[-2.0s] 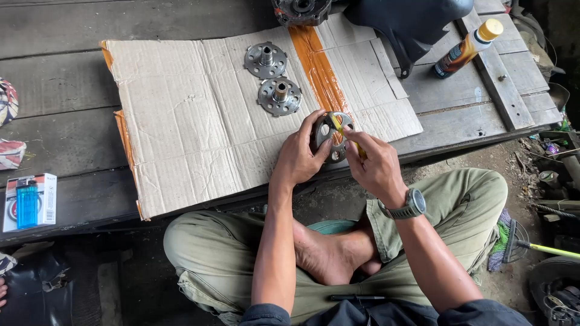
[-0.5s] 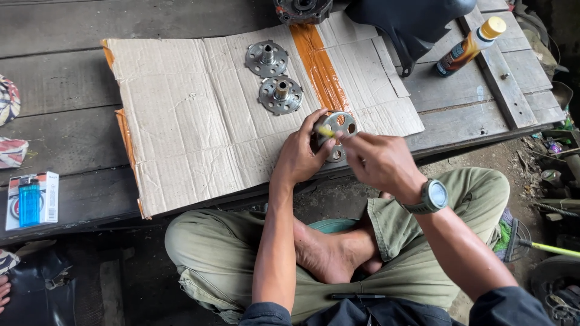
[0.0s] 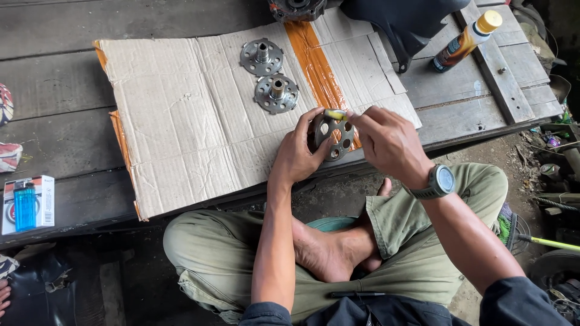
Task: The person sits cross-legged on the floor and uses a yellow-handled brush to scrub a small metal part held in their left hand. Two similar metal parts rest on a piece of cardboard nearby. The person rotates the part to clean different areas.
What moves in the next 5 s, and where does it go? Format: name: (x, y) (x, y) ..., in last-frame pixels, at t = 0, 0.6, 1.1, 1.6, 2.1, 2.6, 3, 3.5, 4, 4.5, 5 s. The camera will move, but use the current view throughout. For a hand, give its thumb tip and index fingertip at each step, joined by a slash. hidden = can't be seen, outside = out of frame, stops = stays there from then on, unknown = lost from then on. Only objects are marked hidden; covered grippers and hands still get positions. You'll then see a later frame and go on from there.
round metal clutch housing: (333, 136) (344, 138) (364, 145) (357, 156) (355, 158) stops
yellow-handled brush: (352, 118) (380, 132) (406, 150) (411, 163) (406, 164) (402, 166) (398, 168) (405, 160) (402, 165) (395, 168) (403, 162)
left hand: (332, 141)/(324, 106) (354, 147)/(354, 110) (366, 157)/(373, 133) (353, 169)/(365, 148) (348, 173)/(357, 153) (351, 175)/(355, 159) (350, 175)/(352, 164) (354, 173)/(350, 168) stops
right hand: (359, 129)/(349, 129) (375, 133)/(375, 129) (393, 154)/(392, 147) (389, 167)/(390, 162) (386, 171)/(385, 167) (384, 171)/(381, 167) (376, 172)/(374, 169) (387, 162)/(386, 158) (385, 166)/(384, 162) (373, 170)/(371, 166) (386, 160)/(384, 157)

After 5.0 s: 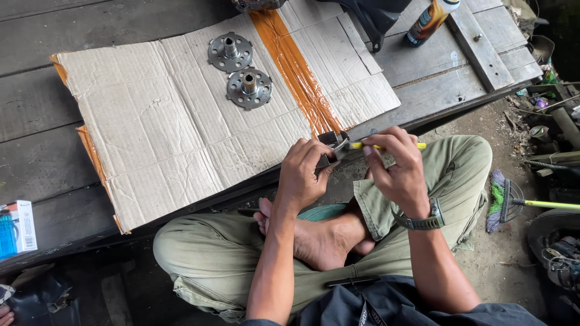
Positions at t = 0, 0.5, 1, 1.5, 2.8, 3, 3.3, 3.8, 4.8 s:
yellow-handled brush: (383, 146) (384, 148) (373, 154) (377, 151) (385, 146) (371, 156) (375, 158) (378, 152) (380, 155)
right hand: (366, 146)/(364, 143) (367, 148)/(365, 144) (354, 157)/(351, 154) (356, 152)/(352, 149) (368, 144)/(364, 141) (349, 158)/(346, 155) (354, 159)/(349, 156) (361, 153)/(355, 150) (361, 156)/(357, 151)

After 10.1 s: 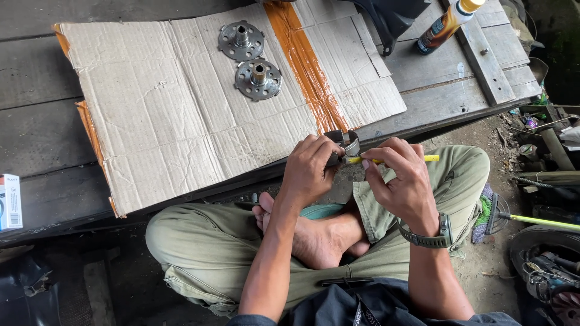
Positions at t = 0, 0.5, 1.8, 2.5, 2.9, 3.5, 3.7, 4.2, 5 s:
right hand: (363, 162)/(363, 158) (369, 153)/(366, 149) (366, 158)/(363, 153) (371, 151)/(368, 146) (360, 162)/(360, 156) (359, 163)/(358, 157) (369, 151)/(367, 146) (368, 154)/(366, 149) (358, 164)/(361, 161)

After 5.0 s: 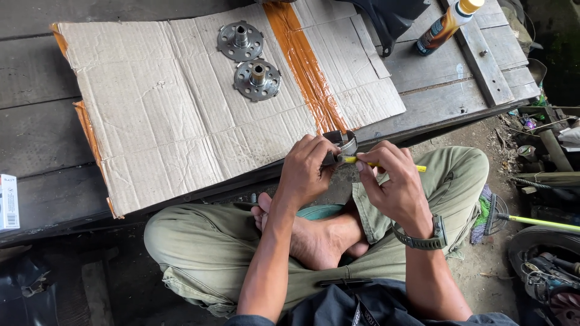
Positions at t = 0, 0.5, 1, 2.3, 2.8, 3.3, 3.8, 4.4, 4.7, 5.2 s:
right hand: (357, 165)/(360, 162) (368, 153)/(368, 150) (354, 168)/(357, 166) (362, 163)/(361, 161) (361, 158)/(362, 155) (359, 164)/(361, 164) (363, 160)/(364, 158) (364, 160)/(364, 159) (368, 155)/(369, 154) (357, 161)/(358, 159)

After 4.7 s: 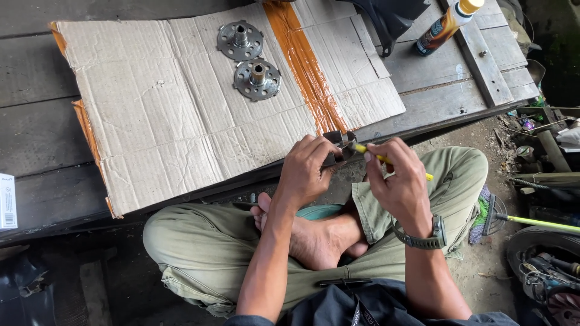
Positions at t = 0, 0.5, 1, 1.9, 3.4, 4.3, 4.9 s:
yellow-handled brush: (389, 160) (380, 166) (388, 158) (384, 151) (388, 149) (377, 157) (389, 153)
left hand: (338, 162)/(336, 158) (339, 163)/(335, 159) (339, 163)/(336, 161) (333, 169)/(333, 168) stops
right hand: (368, 156)/(369, 155) (357, 162)/(357, 160) (370, 154)/(371, 151) (365, 157)/(363, 155) (369, 153)/(368, 149) (352, 166)/(352, 165) (367, 160)/(366, 158)

